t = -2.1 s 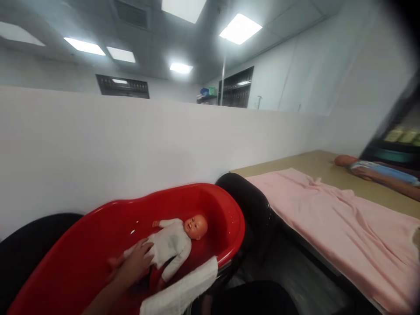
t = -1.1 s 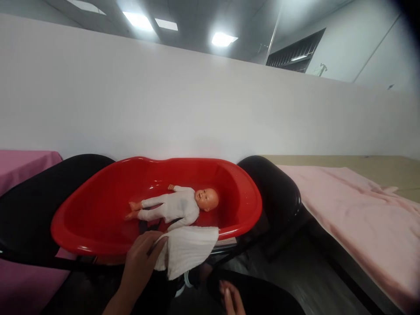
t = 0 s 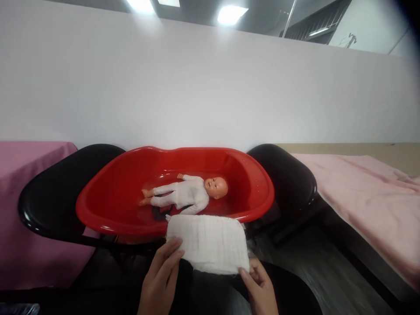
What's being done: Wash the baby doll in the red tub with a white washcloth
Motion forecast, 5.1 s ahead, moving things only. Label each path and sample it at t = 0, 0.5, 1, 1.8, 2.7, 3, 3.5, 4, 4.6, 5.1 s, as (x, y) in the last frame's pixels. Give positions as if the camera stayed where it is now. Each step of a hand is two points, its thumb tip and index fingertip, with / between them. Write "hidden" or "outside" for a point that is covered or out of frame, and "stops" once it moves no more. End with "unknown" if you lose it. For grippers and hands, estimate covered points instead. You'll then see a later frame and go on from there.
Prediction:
white washcloth: (207, 244) (223, 267) (223, 268) (235, 284) (227, 263) (229, 276) (211, 281) (209, 270) (205, 278) (217, 274)
left hand: (176, 261)/(185, 252) (184, 265)/(196, 257) (187, 256)/(199, 249) (202, 268)/(204, 246) (187, 259)/(200, 253) (188, 264)/(203, 254) (205, 273)/(209, 275) (200, 256)/(210, 256) (195, 260)/(209, 256) (208, 281)/(215, 266)
right hand: (242, 270)/(243, 274) (254, 272)/(254, 256) (247, 272)/(248, 265) (262, 267)/(261, 270) (253, 273)/(251, 268) (249, 269)/(248, 270) (208, 276)/(210, 270) (224, 275)/(225, 278) (218, 277)/(213, 278) (221, 275)/(218, 280)

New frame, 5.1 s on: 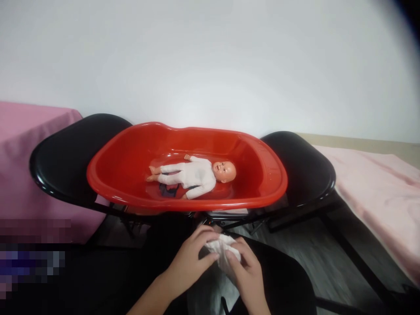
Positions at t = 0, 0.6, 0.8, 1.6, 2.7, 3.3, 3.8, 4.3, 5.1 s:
white washcloth: (222, 249) (219, 250) (219, 250) (217, 271) (230, 245) (249, 133) (222, 156) stops
left hand: (216, 255)/(222, 244) (211, 245)/(212, 239) (211, 244)/(211, 242) (215, 258)/(217, 240) (210, 242)/(213, 245) (214, 158)/(213, 156) (218, 175)/(219, 163) stops
right hand: (228, 252)/(224, 256) (229, 250)/(229, 243) (228, 254)/(228, 257) (221, 254)/(212, 257) (241, 241)/(234, 243) (259, 119)/(254, 121) (221, 154)/(224, 161) (218, 160)/(222, 166) (222, 158)/(226, 168)

